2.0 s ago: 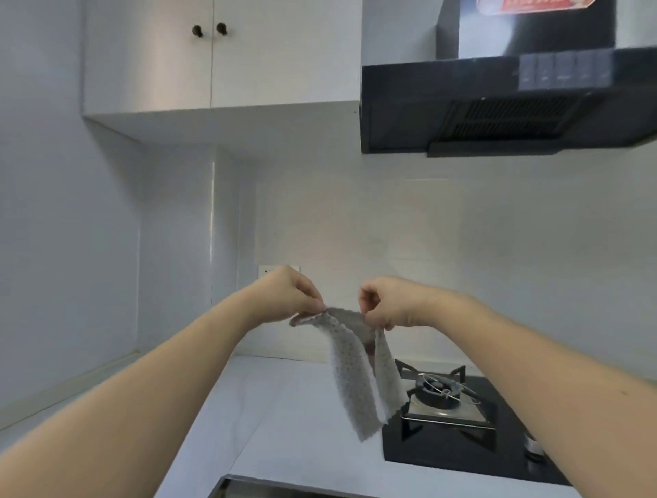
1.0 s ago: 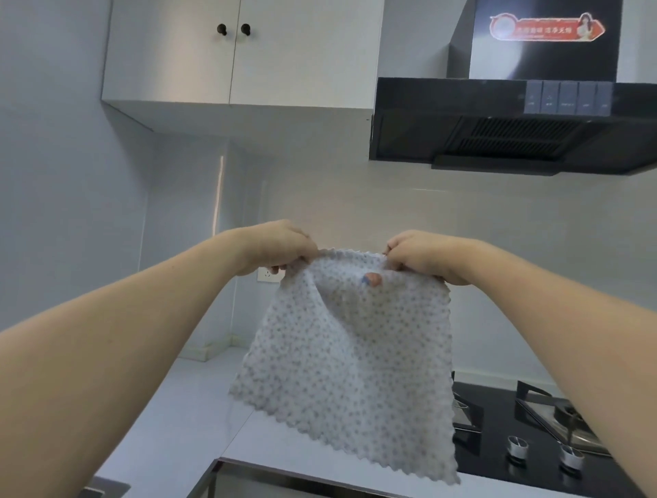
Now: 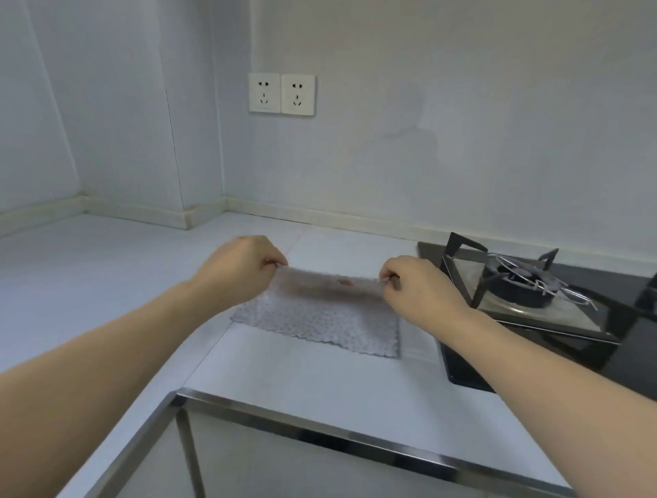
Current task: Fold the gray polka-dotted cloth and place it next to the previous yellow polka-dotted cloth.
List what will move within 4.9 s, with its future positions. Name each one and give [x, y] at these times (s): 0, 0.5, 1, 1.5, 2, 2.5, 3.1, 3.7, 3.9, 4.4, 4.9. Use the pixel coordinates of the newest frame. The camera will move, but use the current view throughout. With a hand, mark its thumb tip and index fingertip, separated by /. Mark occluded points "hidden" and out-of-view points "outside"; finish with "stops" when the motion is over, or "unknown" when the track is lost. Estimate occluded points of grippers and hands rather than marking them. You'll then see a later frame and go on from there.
gray polka-dotted cloth: [326, 311] [312, 316] [315, 310] [328, 307] [325, 343] [321, 341] [315, 333] [319, 324] [290, 331] [309, 323] [324, 328]
left hand: [268, 260]/[287, 263] [254, 312]/[262, 314] [271, 283]/[270, 292] [276, 267]/[267, 290] [312, 319]/[314, 294] [270, 318]/[281, 314] [247, 322]/[268, 319] [269, 306]/[273, 314] [264, 299]/[271, 305] [303, 276]/[298, 289] [320, 286]/[315, 293]
right hand: [391, 279]/[381, 282] [349, 350]/[357, 339] [373, 317]/[377, 320] [424, 257]/[411, 248] [347, 321]/[357, 307] [368, 307]/[388, 284] [253, 396]/[293, 360] [294, 356]/[319, 344] [296, 327]/[319, 353] [349, 305]/[355, 321] [368, 312]/[367, 318]

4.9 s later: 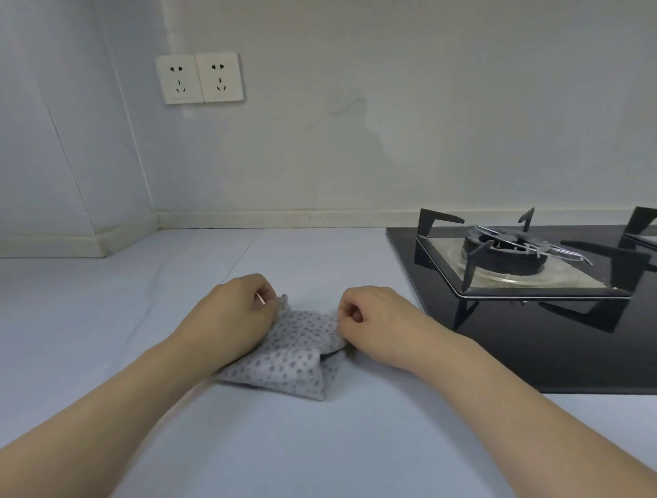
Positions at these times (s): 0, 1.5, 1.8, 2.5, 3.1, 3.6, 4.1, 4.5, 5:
gray polka-dotted cloth: [291, 349] [286, 354] [271, 362] [269, 361] [276, 355] [276, 329] [325, 283] outside outside
left hand: [277, 296]/[272, 305] [290, 402]/[263, 322] [267, 325]/[245, 288] [243, 337]/[215, 353] [232, 343]/[223, 345] [229, 299]/[228, 306] [269, 269]/[271, 269] outside outside
right hand: [343, 317]/[343, 325] [311, 328]/[317, 315] [268, 330]/[270, 295] [250, 406]/[272, 309] [297, 336]/[309, 334] [305, 302]/[302, 306] [358, 250]/[355, 259] outside outside

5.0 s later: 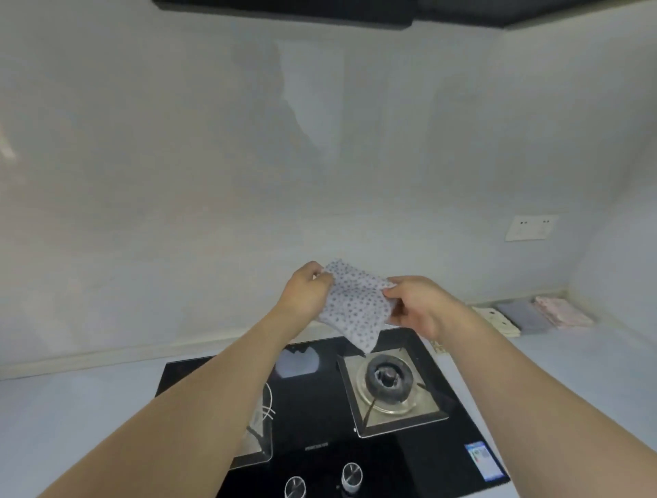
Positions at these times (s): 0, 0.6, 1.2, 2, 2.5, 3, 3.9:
gray polka-dotted cloth: [355, 303] [499, 281] [538, 292] [524, 316] [523, 317] [521, 316] [514, 313]
pink speckled cloth: [563, 311] [563, 311] [563, 311] [563, 311] [567, 312] [555, 316] [547, 314]
left hand: [329, 274]/[327, 284] [477, 271]/[484, 269] [520, 279]/[525, 275] [507, 300]/[510, 298] [471, 305]/[446, 306] [485, 310]/[446, 316] [487, 311]/[449, 314]
right hand: [386, 293]/[376, 287] [531, 276]/[519, 274] [565, 297]/[560, 298] [547, 323]/[548, 324] [537, 300]/[551, 296] [521, 304]/[537, 301] [508, 311]/[521, 303]

